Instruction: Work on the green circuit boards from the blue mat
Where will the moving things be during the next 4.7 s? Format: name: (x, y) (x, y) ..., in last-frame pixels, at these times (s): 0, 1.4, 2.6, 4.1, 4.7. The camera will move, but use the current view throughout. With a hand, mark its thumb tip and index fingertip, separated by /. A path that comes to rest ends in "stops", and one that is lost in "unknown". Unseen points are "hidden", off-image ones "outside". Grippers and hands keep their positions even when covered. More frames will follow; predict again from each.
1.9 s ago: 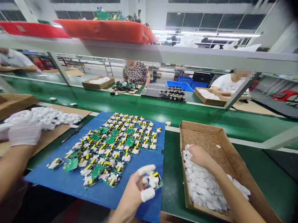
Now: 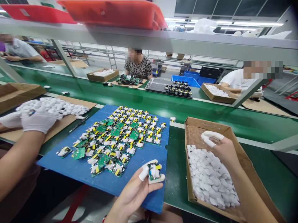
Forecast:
green circuit board: (154, 172) (157, 215) outside (162, 204) (159, 198)
left hand: (150, 168)/(156, 163) (154, 219)/(160, 198) outside (158, 216)/(165, 188) (165, 210)/(165, 189)
right hand: (203, 138)/(204, 134) outside/(170, 219) outside (160, 222)/(159, 217) (161, 213)/(155, 202)

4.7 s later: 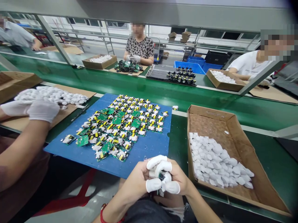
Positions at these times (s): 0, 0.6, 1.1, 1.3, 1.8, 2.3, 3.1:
green circuit board: (162, 180) (161, 179) (164, 186) (165, 186) (163, 185) (160, 183) (160, 180)
white putty piece: (161, 185) (164, 179) (166, 189) (168, 189) (165, 187) (162, 185) (160, 179)
left hand: (168, 190)/(168, 171) (164, 177)/(169, 173) (167, 191)/(168, 183) (169, 188)/(168, 177) (164, 184)/(167, 184) (161, 178)/(166, 180) (154, 167)/(163, 178)
right hand: (164, 192)/(157, 183) (180, 178)/(152, 176) (172, 211)/(160, 187) (176, 191)/(159, 189) (172, 190)/(153, 183) (166, 197)/(152, 172) (157, 195)/(155, 167)

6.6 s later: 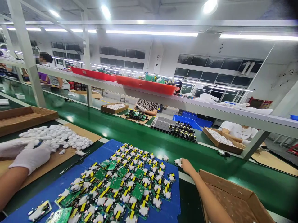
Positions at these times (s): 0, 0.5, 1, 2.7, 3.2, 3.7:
right hand: (177, 164)/(179, 163) (191, 174)/(191, 174) outside outside unknown

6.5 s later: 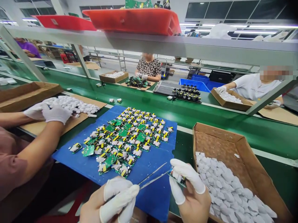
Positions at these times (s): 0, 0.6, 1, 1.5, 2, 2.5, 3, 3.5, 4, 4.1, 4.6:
green circuit board: (178, 177) (179, 178) (178, 178) (177, 176) (177, 178) (179, 178) (179, 179) (177, 180) (176, 181) (176, 182) (173, 184)
left hand: (115, 189)/(119, 184) (129, 192)/(139, 188) (134, 195)/(142, 190) (132, 193)/(141, 191) (133, 196)/(137, 194) (133, 200)/(134, 197) (134, 199)/(136, 196) (134, 201)/(138, 198) (132, 200)/(140, 197) (133, 200)/(141, 196) (133, 195)/(141, 193)
right hand: (174, 180)/(175, 169) (175, 179)/(175, 172) (175, 178)/(174, 171) (176, 177)/(173, 171) (173, 181)/(175, 169) (175, 183)/(174, 172) (174, 183)/(174, 172) (175, 181)/(173, 173) (175, 181)/(172, 174) (176, 182)/(173, 174) (171, 185)/(170, 177)

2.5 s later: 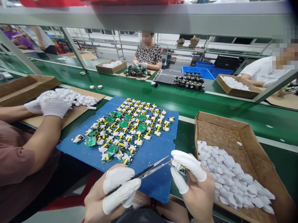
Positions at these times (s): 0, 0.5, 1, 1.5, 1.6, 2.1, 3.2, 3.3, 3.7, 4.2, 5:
green circuit board: (179, 167) (178, 167) (177, 169) (175, 170) (176, 170) (172, 172) (174, 170) (173, 168) (163, 169) (152, 166) (157, 175)
metal tweezers: (149, 170) (148, 170) (148, 171) (149, 171) (149, 171) (147, 167) (172, 157) (176, 155) (183, 154) (195, 157) (178, 188)
left hand: (132, 187)/(133, 185) (132, 187)/(135, 184) (133, 189)/(136, 186) (131, 188)/(138, 185) (132, 187)/(139, 184) (132, 183)/(139, 181) (150, 165)/(165, 161) (159, 172)/(170, 165) (161, 167)/(163, 163) (150, 164)/(152, 161) (157, 170)/(156, 167)
right hand: (175, 171)/(174, 161) (174, 171)/(174, 161) (175, 169)/(173, 162) (175, 170)/(171, 163) (175, 170)/(172, 163) (171, 173)/(169, 166) (169, 170)/(170, 154) (169, 168)/(169, 152) (182, 162)/(179, 150) (186, 158)/(183, 152) (167, 178)/(164, 169)

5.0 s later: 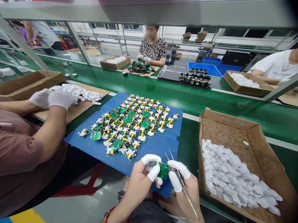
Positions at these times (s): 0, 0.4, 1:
green circuit board: (161, 170) (161, 171) (153, 155)
metal tweezers: (182, 183) (179, 185) (187, 174)
left hand: (161, 165)/(160, 162) (158, 162)/(161, 163) (148, 150)/(155, 145)
right hand: (171, 173)/(168, 164) (167, 175)/(165, 165) (180, 165)/(177, 156)

